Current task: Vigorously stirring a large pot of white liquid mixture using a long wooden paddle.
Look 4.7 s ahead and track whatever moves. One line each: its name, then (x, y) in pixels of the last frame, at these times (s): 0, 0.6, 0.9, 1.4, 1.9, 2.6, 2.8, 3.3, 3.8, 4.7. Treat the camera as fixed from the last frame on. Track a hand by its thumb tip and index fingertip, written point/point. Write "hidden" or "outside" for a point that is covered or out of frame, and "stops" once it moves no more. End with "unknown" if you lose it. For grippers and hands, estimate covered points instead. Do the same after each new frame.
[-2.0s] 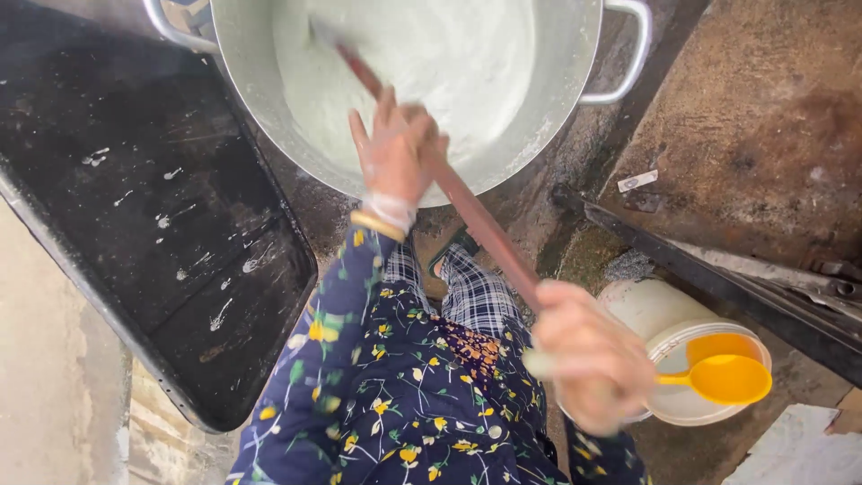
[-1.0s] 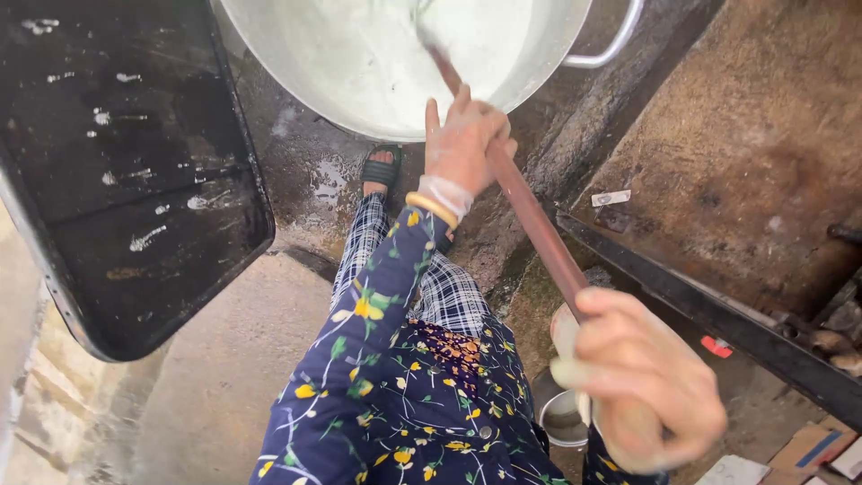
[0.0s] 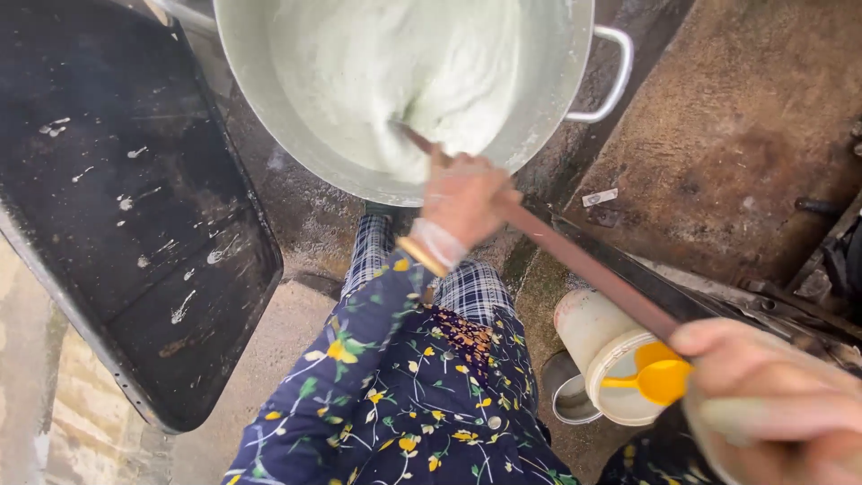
long wooden stirring paddle: (531, 226) (518, 223) (469, 168) (471, 199) (508, 258) (479, 230) (542, 195) (467, 168) (623, 183) (568, 189)
left hand: (520, 190)/(499, 200) (518, 189)/(504, 195) (473, 119)/(462, 115) (467, 151)/(454, 153) (505, 211)/(491, 211) (466, 166)/(455, 168) (521, 149)/(523, 137) (454, 112)/(440, 116) (607, 171)/(600, 177) (567, 159)/(554, 153)
right hand: (821, 426)/(727, 435) (652, 462)/(611, 450) (547, 365)/(501, 341) (592, 395)/(542, 379) (626, 457)/(620, 454) (577, 379)/(543, 387) (649, 373)/(602, 364) (592, 351)/(536, 333) outside/(838, 308) (718, 438)/(683, 407)

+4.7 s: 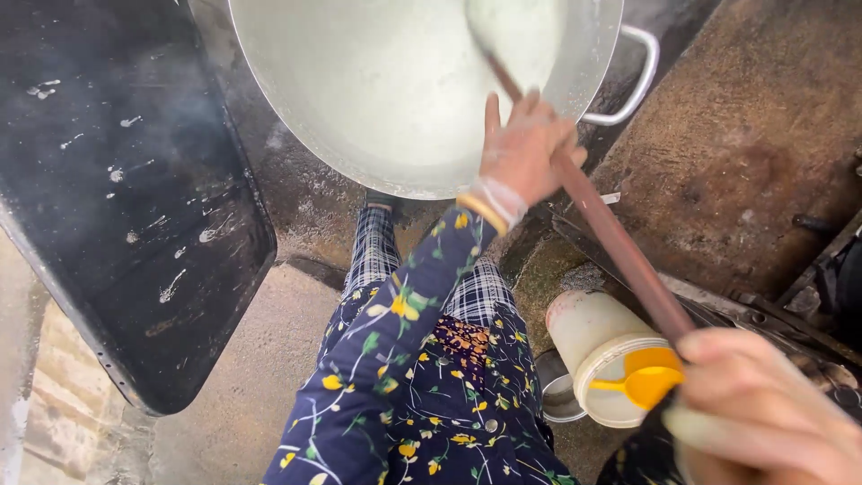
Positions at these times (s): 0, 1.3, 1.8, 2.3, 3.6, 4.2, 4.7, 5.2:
long wooden stirring paddle: (582, 193) (547, 257) (546, 225) (521, 201) (565, 216) (539, 180) (488, 228) (597, 200)
left hand: (581, 161)/(567, 153) (534, 190)/(522, 190) (533, 166)/(523, 163) (516, 141)/(506, 131) (558, 164)/(539, 166) (531, 129)/(520, 122) (467, 165)/(451, 175) (579, 154)/(579, 147)
right hand: (724, 463)/(687, 427) (630, 447)/(596, 436) (623, 408)/(580, 395) (603, 371)/(557, 369) (679, 423)/(645, 409) (668, 405)/(588, 357) (667, 466)/(599, 443) (688, 397)/(651, 376)

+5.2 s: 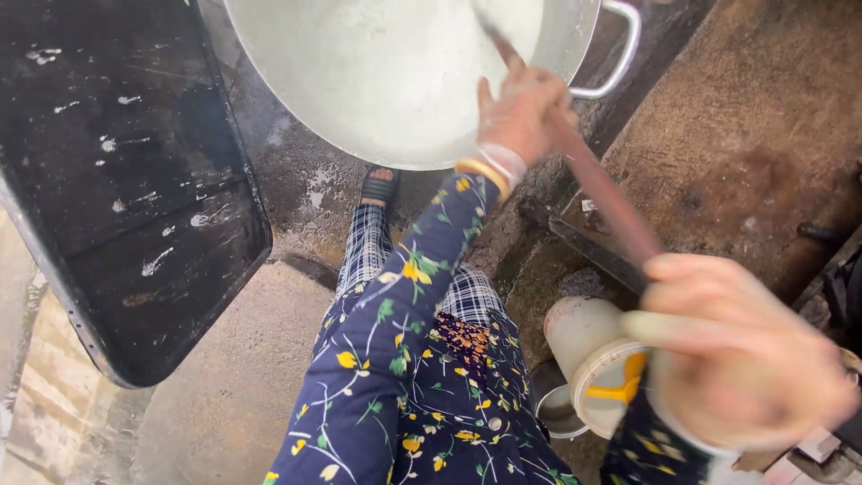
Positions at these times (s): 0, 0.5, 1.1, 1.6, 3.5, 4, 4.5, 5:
long wooden stirring paddle: (582, 162) (450, 186) (481, 234) (553, 218) (644, 152) (482, 114) (559, 179) (527, 67)
left hand: (567, 128)/(566, 120) (428, 146)/(441, 120) (475, 166)/(462, 169) (554, 172)/(536, 177) (634, 143)/(619, 138) (491, 123)/(488, 115) (553, 152)/(534, 158) (538, 38)/(526, 35)
right hand: (675, 351)/(636, 332) (527, 329)/(492, 336) (594, 424)/(556, 411) (726, 458)/(649, 396) outside (722, 341)/(678, 347) (833, 262)/outside (629, 256)/(582, 242)

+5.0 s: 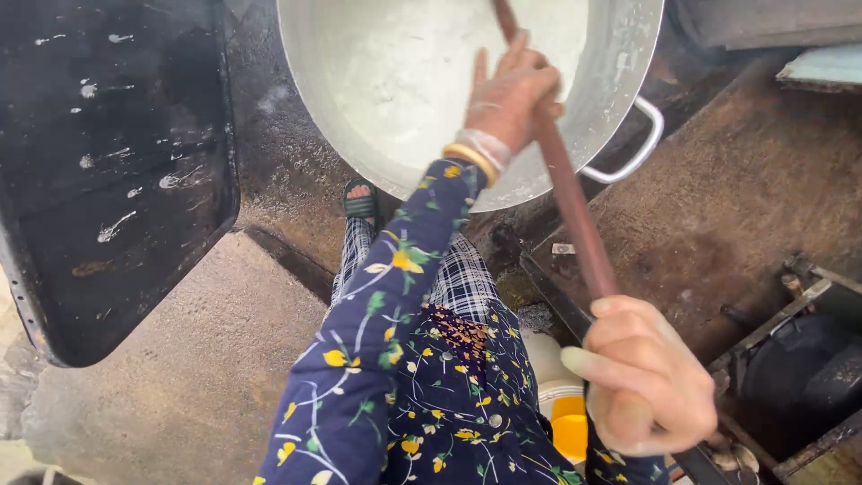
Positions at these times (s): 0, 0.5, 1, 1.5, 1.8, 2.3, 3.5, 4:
long wooden stirring paddle: (555, 159) (534, 254) (555, 246) (465, 191) (533, 261) (546, 253) (531, 250) (535, 247)
left hand: (564, 117)/(553, 110) (532, 232)/(515, 239) (558, 200)/(546, 198) (474, 140)/(463, 133) (541, 221)/(528, 218) (542, 219)/(537, 208) (529, 210)/(510, 217) (529, 199)/(518, 203)
right hand: (617, 390)/(575, 357) (731, 466)/(684, 431) (588, 479)/(573, 457) (530, 423)/(487, 388) outside outside outside/(667, 471) (681, 433)/(666, 416)

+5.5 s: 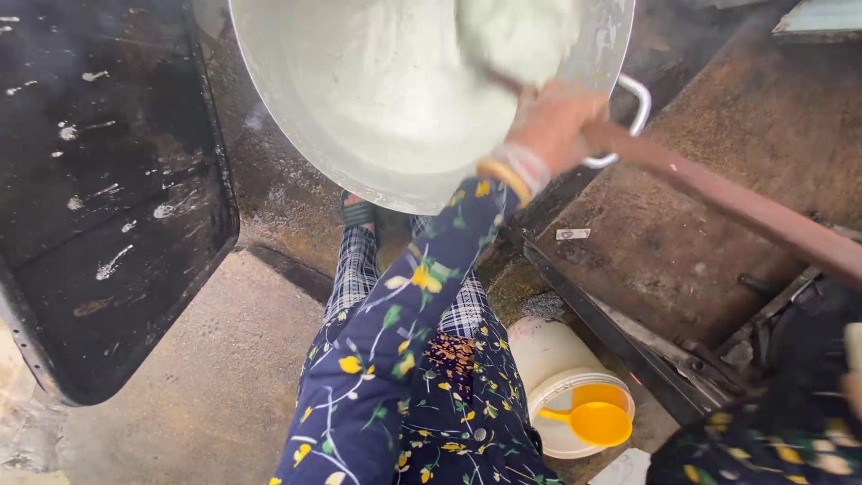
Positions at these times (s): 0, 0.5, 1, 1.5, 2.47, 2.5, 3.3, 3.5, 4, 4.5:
long wooden stirring paddle: (630, 150) (533, 84) (571, 224) (493, 151) (514, 137) (528, 130) (477, 164) (514, 129) (559, 234) (545, 203)
left hand: (598, 141)/(601, 132) (516, 49)/(502, 37) (550, 211)/(545, 207) (488, 93)/(483, 80) (506, 61)/(490, 64) (525, 65)/(509, 68) (460, 108)/(443, 117) (515, 70)/(502, 62) (536, 213)/(532, 222) (530, 167)/(524, 158)
right hand: (832, 361)/(821, 351) (832, 347)/(730, 319) (830, 431)/(802, 432) (585, 392)/(533, 351) (653, 376)/(590, 355) (685, 395)/(614, 355) (695, 375)/(653, 369) (633, 364)/(563, 331) (767, 373)/(816, 433) (653, 430)/(678, 447)

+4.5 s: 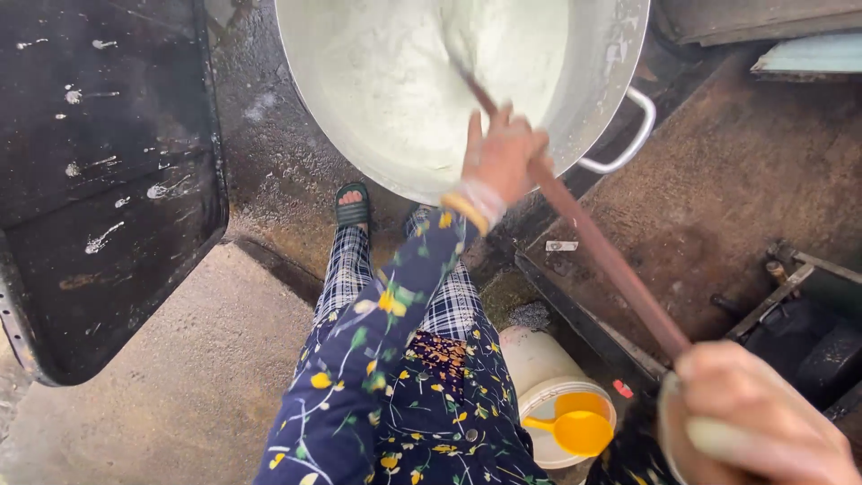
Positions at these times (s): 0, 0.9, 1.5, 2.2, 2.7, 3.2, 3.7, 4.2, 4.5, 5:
long wooden stirring paddle: (560, 199) (518, 198) (506, 194) (542, 213) (478, 171) (464, 202) (545, 233) (507, 198) (575, 271) (512, 177)
left hand: (540, 169)/(534, 160) (502, 155)/(492, 158) (499, 141)/(493, 133) (528, 162)/(519, 151) (479, 121)/(467, 121) (466, 154)/(444, 148) (534, 189)/(527, 186) (482, 128)/(477, 122) (555, 214)/(539, 215) (499, 111)/(493, 108)
right hand: (671, 417)/(695, 434) (704, 455)/(657, 438) (590, 410)/(540, 397) (624, 423)/(582, 410) (549, 382)/(501, 373) (580, 478)/(511, 450) outside/(572, 459) (583, 367)/(541, 360) outside (553, 355)/(525, 352)

